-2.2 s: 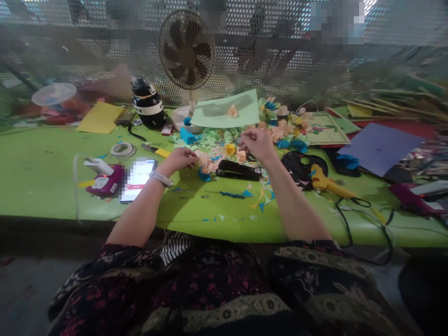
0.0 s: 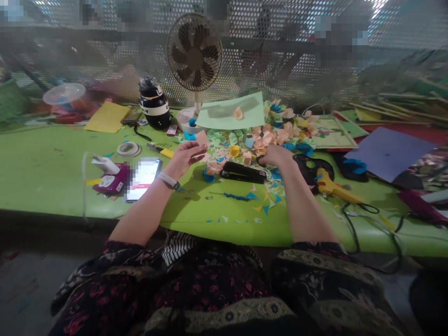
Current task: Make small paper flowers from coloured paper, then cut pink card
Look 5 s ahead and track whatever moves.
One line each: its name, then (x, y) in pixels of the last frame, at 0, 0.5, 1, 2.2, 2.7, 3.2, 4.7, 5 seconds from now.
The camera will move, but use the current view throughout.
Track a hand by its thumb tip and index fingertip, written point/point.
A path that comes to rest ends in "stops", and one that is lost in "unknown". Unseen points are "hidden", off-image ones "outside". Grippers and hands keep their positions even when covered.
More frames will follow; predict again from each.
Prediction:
black-handled scissors: (260, 161) (261, 160) (264, 154) (223, 153) stops
right hand: (260, 162)/(265, 156) (261, 163)/(266, 158) (263, 156)/(269, 155) (218, 163)/(229, 161) stops

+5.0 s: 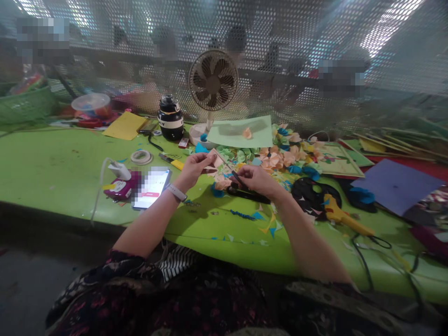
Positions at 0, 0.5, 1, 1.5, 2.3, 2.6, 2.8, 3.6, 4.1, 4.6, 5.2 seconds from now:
pink paper piece: (216, 160) (217, 161) (216, 165) (214, 170) (212, 170) (212, 170) (212, 171) (212, 171) (212, 171) (212, 172) (213, 176)
black-handled scissors: (232, 172) (232, 172) (230, 176) (231, 177) (250, 170) (246, 169) (246, 170) (245, 173) stops
thin blue quilling tool: (242, 215) (242, 215) (242, 215) (242, 215) (242, 215) (242, 215) (242, 215) (242, 215) (242, 215) (241, 220) (234, 188)
left hand: (218, 155)/(213, 161) (219, 157)/(214, 162) (216, 164)/(217, 151) (213, 166)/(217, 157) (210, 161)/(209, 155) (211, 160)/(209, 153) (212, 161)/(211, 154) (219, 158)/(217, 162) (218, 156)/(215, 161) (221, 159)/(216, 163) (218, 156)/(218, 158)
right hand: (228, 180)/(238, 181) (227, 180)/(237, 181) (226, 180)/(236, 185) (225, 181)/(237, 187) (251, 173)/(255, 174) (252, 171)/(253, 170) (227, 167)/(227, 169) (217, 166)/(220, 170) (232, 191)/(231, 188) (244, 223)/(239, 214) (232, 190)/(231, 189)

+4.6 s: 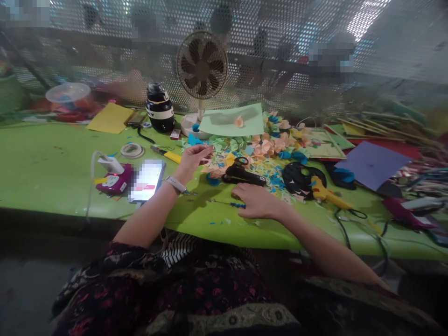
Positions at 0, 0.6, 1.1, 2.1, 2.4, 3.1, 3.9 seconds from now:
thin blue quilling tool: (237, 204) (229, 175) (232, 156) (243, 156) (247, 149) (230, 157) hidden
thin pink paper strip: (211, 149) (213, 150) (220, 153) (227, 156) stops
left hand: (215, 147)/(210, 152) (212, 144)/(212, 147) (218, 150)/(216, 152) (224, 157)/(222, 159) (222, 152)/(220, 155) (225, 156)/(222, 156) (226, 156)/(223, 157)
right hand: (240, 208)/(235, 200) (227, 177)/(226, 176) (220, 154)/(224, 157) (236, 154)/(232, 154) (238, 152)/(239, 146) (228, 156)/(231, 166) (229, 159)/(230, 167)

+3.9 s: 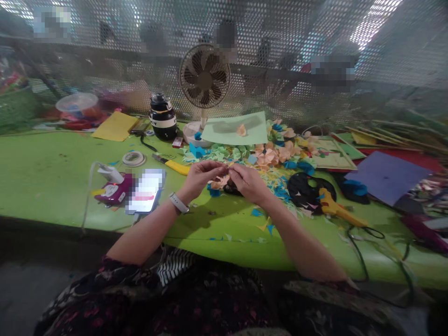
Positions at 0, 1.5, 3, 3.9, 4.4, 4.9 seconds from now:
thin pink paper strip: (229, 167) (219, 165) (220, 160) (220, 155) (218, 162) (216, 159)
left hand: (226, 168)/(224, 168) (219, 161)/(213, 169) (218, 161)/(216, 162) (219, 162)/(214, 164) (217, 160)/(214, 160) (213, 158)/(213, 160)
right hand: (229, 171)/(231, 178) (221, 174)/(220, 171) (225, 169)/(220, 167) (221, 173)/(221, 170) (223, 170)/(223, 175) unknown

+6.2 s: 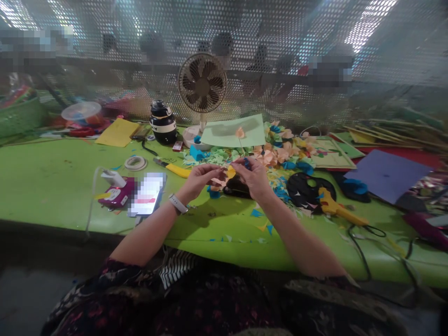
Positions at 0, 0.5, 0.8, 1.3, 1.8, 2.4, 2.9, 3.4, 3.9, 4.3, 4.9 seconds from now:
thin blue quilling tool: (245, 163) (244, 163) (229, 168) hidden hidden hidden (224, 169) stops
left hand: (222, 169)/(223, 170) (221, 168)/(220, 169) (219, 164)/(218, 165) (221, 169)/(220, 167) (221, 169)/(220, 169) (221, 170)/(219, 171) (217, 164)/(213, 170) stops
right hand: (231, 162)/(236, 165) (231, 161)/(235, 166) (226, 167)/(232, 179) (225, 170)/(231, 180) (225, 171)/(230, 181) (224, 173)/(229, 182) (222, 172)/(220, 173) stops

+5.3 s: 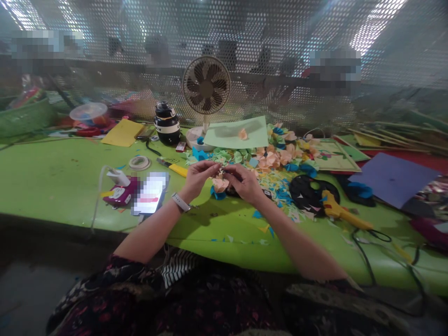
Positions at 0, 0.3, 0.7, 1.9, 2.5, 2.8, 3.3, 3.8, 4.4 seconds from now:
thin blue quilling tool: (226, 170) (226, 171) (224, 175) (226, 209) stops
left hand: (221, 166)/(218, 168) (216, 160)/(211, 166) (208, 153)/(203, 159) (226, 176)/(223, 170) (226, 173)/(223, 172) (223, 171)/(221, 170) (221, 179)/(221, 176) (218, 179)/(217, 178) (206, 181)/(205, 182)
right hand: (224, 174)/(221, 172) (222, 174)/(221, 174) (220, 180)/(221, 179) (229, 174)/(225, 172) (227, 177)/(222, 175) (227, 176)/(222, 174) (226, 178)/(221, 178) (227, 177)/(223, 174) (221, 193)/(217, 190)

